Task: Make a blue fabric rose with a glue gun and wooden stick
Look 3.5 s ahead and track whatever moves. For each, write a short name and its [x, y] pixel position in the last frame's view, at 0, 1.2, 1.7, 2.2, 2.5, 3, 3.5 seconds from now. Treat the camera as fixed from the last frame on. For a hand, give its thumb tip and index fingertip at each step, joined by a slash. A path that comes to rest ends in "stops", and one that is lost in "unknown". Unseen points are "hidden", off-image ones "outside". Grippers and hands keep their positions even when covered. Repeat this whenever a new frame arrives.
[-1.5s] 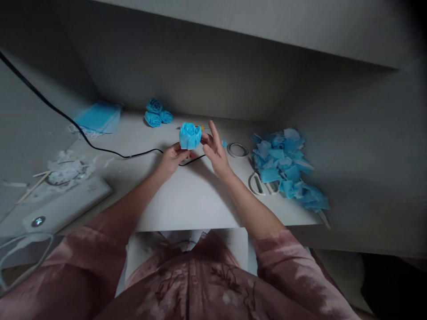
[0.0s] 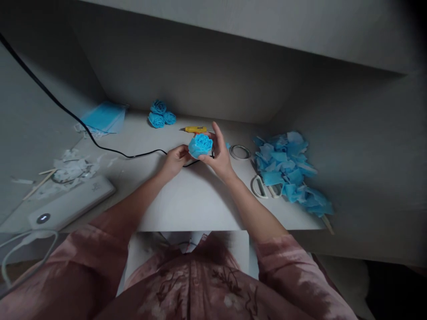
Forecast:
blue fabric rose on a wooden stick: [201, 146] [219, 120] [210, 110] [206, 110] [199, 111] [179, 113] [178, 119]
left hand: [196, 155]/[191, 153] [185, 148]/[186, 143] [171, 97]/[165, 87] [181, 113]/[170, 103] [175, 122]/[167, 115] [170, 126]/[169, 118] [171, 126]/[169, 118]
right hand: [197, 158]/[211, 121] [217, 125]/[231, 104] [205, 107]/[218, 94] [201, 113]/[210, 94] [195, 116]/[199, 95] [182, 118]/[174, 101] [179, 124]/[174, 104]

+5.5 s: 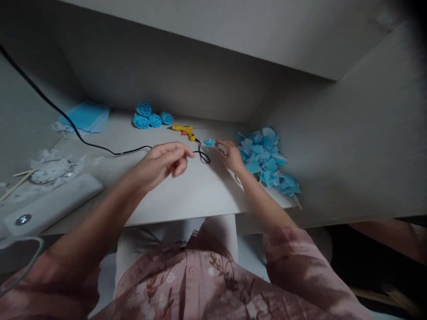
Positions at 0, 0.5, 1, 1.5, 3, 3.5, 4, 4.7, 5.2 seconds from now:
small folded blue fabric petal: [209, 142] [211, 136] [195, 152] [194, 156] [194, 175] stops
left hand: [189, 147]/[191, 156] [190, 153]/[187, 157] [195, 157]/[191, 155] [193, 156]/[188, 156] [186, 162]/[190, 161] stops
right hand: [219, 150]/[214, 142] [211, 140]/[207, 135] [192, 155]/[195, 148] [197, 151]/[197, 154] unknown

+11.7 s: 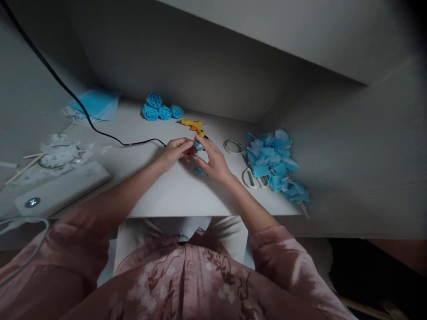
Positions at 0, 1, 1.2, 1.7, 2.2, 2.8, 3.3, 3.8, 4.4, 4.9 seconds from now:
left hand: [196, 142]/[194, 147] [199, 145]/[197, 148] [200, 151]/[195, 151] [197, 149]/[191, 149] [198, 146]/[194, 147] [195, 148]/[190, 149] stops
right hand: [194, 157]/[191, 135] [201, 144]/[198, 138] [200, 145]/[198, 140] [206, 139]/[198, 139] [202, 143]/[202, 147] [207, 137]/[200, 141] [199, 144]/[201, 149] [200, 143]/[198, 145] [198, 147]/[201, 152] [200, 144]/[197, 144]

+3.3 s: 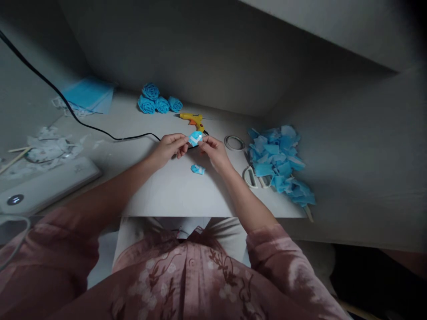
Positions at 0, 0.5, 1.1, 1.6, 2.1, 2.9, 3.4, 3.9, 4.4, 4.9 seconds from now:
small folded blue and white fabric petal: [195, 139] [192, 139] [194, 140] [191, 139] [192, 139] [197, 145] [194, 148] [194, 145] [196, 141] [196, 138]
left hand: [194, 141]/[187, 146] [193, 142]/[186, 143] [192, 139]/[188, 143] [191, 142]/[185, 141] [194, 142]/[187, 142] [197, 148]/[193, 149] [194, 153]/[189, 153] [194, 148]/[187, 149] [188, 142]/[190, 145] [185, 140]/[190, 138]
right hand: [195, 140]/[198, 145] [196, 139]/[195, 141] [194, 143]/[198, 148] [197, 140]/[194, 140] [191, 145]/[194, 147] [201, 139]/[200, 131] [198, 140]/[195, 132] [200, 138]/[200, 127] [203, 134]/[200, 133] [203, 136]/[203, 129]

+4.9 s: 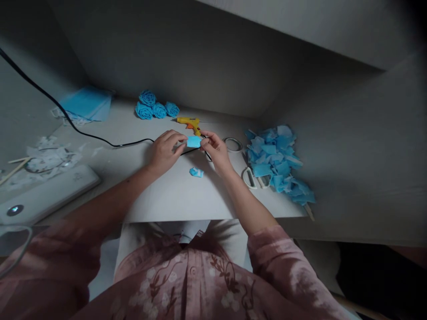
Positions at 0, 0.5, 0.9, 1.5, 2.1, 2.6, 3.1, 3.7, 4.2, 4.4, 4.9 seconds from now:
small folded blue and white fabric petal: [193, 141] [189, 137] [194, 142] [190, 145] [191, 142] [184, 152] [187, 152] [185, 154] [191, 144] stops
left hand: [182, 144]/[187, 142] [186, 142]/[182, 142] [191, 146]/[184, 145] [190, 146]/[184, 146] [191, 147]/[185, 144] [188, 145]/[185, 145] [190, 143]/[188, 147] [190, 148]/[185, 149] [193, 149]/[188, 149] [191, 146]/[185, 148] [191, 142]/[187, 147]
right hand: [199, 140]/[199, 133] [206, 133]/[199, 133] [190, 146]/[196, 150] [192, 146]/[195, 150] [192, 146]/[194, 148] [186, 154]/[192, 156] [186, 152]/[191, 155] [189, 150]/[191, 154] [192, 145]/[195, 148] [189, 149]/[192, 151] [189, 149]/[196, 154]

